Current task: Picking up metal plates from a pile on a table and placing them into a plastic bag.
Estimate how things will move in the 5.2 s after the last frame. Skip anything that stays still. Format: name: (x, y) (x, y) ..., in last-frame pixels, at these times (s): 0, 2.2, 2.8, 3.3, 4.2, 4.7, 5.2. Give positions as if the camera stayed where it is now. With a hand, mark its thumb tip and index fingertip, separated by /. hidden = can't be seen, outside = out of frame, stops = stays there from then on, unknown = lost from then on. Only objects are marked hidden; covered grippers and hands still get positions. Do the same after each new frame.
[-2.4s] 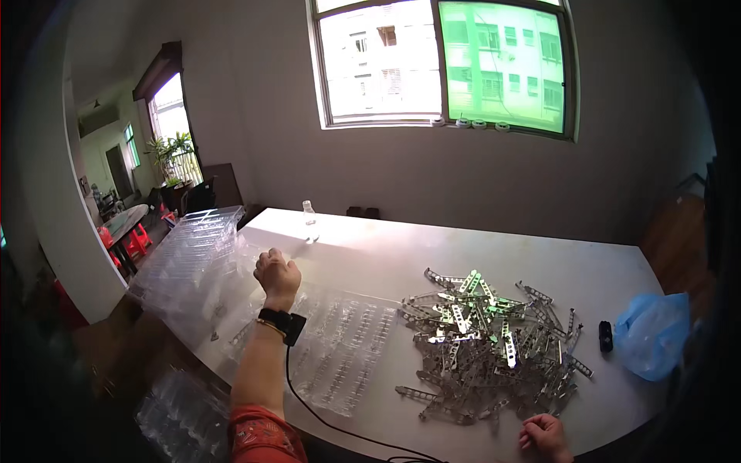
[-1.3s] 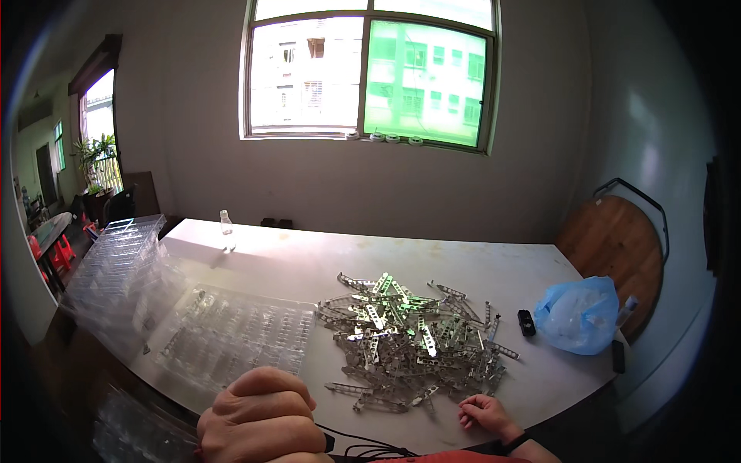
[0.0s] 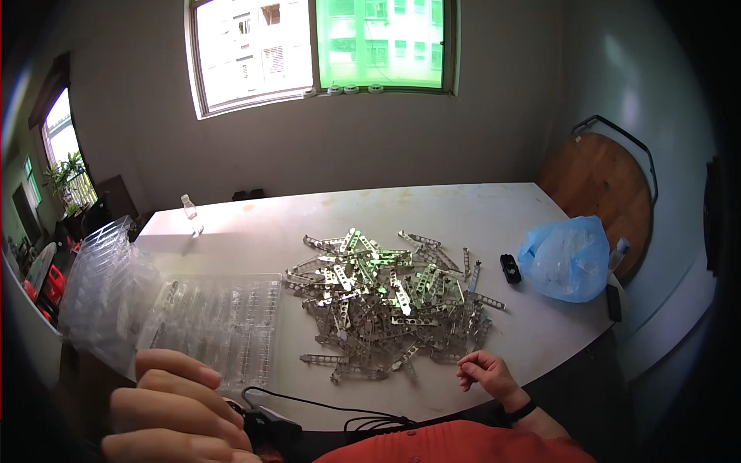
left hand: outside/(209, 434) outside/(98, 348) (402, 432)/(168, 235) unknown

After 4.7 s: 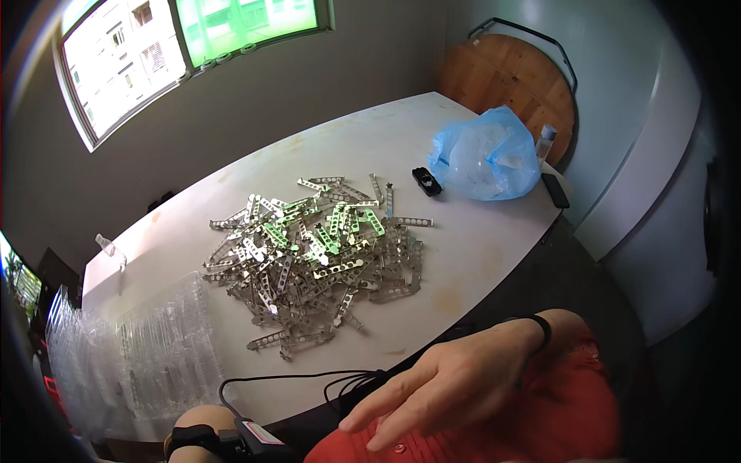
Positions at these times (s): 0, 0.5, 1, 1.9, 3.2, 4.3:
right hand: (427, 433)/(400, 454) (482, 341)/(459, 330) (473, 322)/(452, 313) (423, 324)/(408, 319) (428, 321)/(419, 321) (429, 312)/(420, 316)

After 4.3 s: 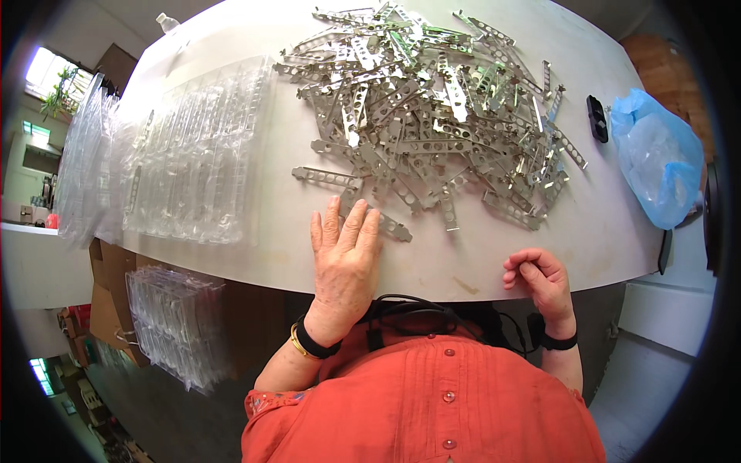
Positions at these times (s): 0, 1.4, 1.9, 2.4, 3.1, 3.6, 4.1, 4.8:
perforated metal plate: (381, 222) (373, 214) (381, 216) (383, 215) (350, 214) (402, 248) (468, 290) (465, 253)
left hand: (373, 244)/(374, 213) (340, 222)/(344, 205) (367, 240)/(381, 202) (365, 231)/(375, 204) (334, 224)/(345, 205) (399, 240)/(409, 233) (460, 284)/(459, 272) (421, 255)/(423, 249)
right hand: (524, 263)/(513, 259) (521, 266)/(510, 260) (522, 264)/(512, 259) (521, 267)/(510, 262) (526, 260)/(515, 255) (521, 264)/(510, 254) (493, 278)/(483, 259) (506, 253)/(501, 242)

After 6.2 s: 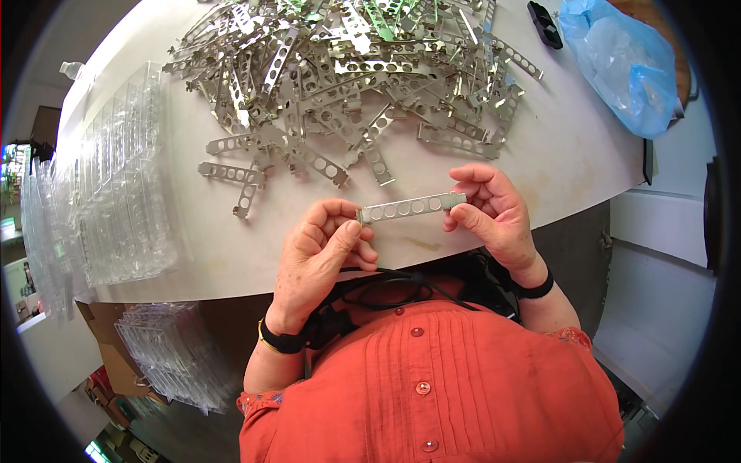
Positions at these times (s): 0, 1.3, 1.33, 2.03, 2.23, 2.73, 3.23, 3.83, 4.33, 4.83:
perforated metal plate: (411, 207) (410, 219) (411, 220) (402, 221) (405, 221) (408, 219) (399, 230) (390, 232) (397, 229) (401, 235)
right hand: (458, 209)/(454, 173) (463, 211)/(458, 206) (462, 209)/(457, 208) (457, 215)/(445, 209) (458, 215)/(447, 208) (456, 214)/(448, 202) (448, 224)/(446, 217) (444, 226)/(439, 223) (453, 221)/(447, 220) (453, 220)/(447, 221)

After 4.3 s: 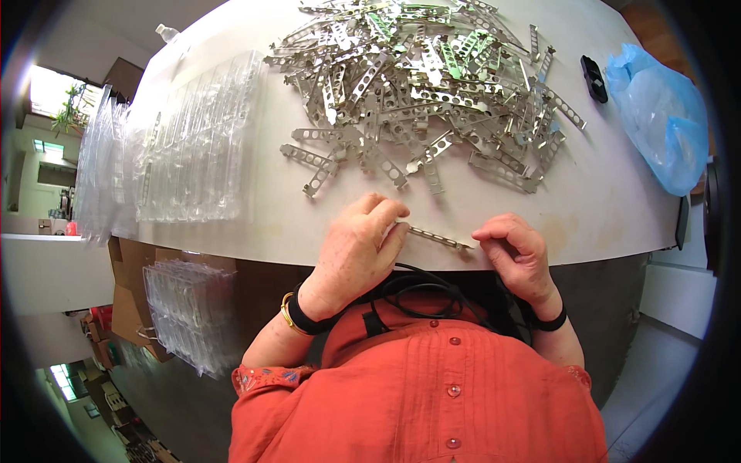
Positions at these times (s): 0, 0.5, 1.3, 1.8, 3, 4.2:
perforated metal plate: (386, 164) (386, 164) (385, 163) (459, 223) (442, 204) (440, 201)
left hand: (397, 227)/(401, 211) (389, 183)/(377, 182) (390, 174)/(390, 190) (437, 235)/(434, 249) (397, 195)/(408, 197) (394, 192)/(405, 192)
right hand: (487, 241)/(481, 236) (487, 240)/(481, 238) (491, 241)/(486, 235) (508, 214)/(495, 182) (487, 210)/(482, 194) (483, 213)/(480, 193)

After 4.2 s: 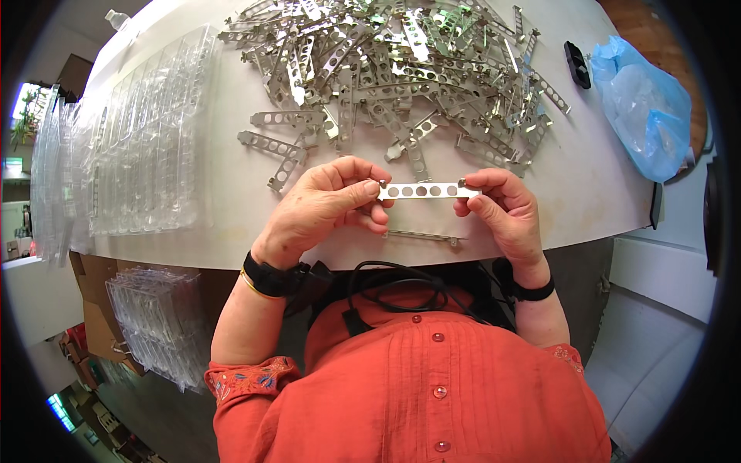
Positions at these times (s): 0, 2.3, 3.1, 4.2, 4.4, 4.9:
perforated metal plate: (424, 236) (424, 236) (424, 236) (405, 209) (403, 205) (411, 222)
perforated metal plate: (427, 190) hidden (434, 168) (501, 166) stops

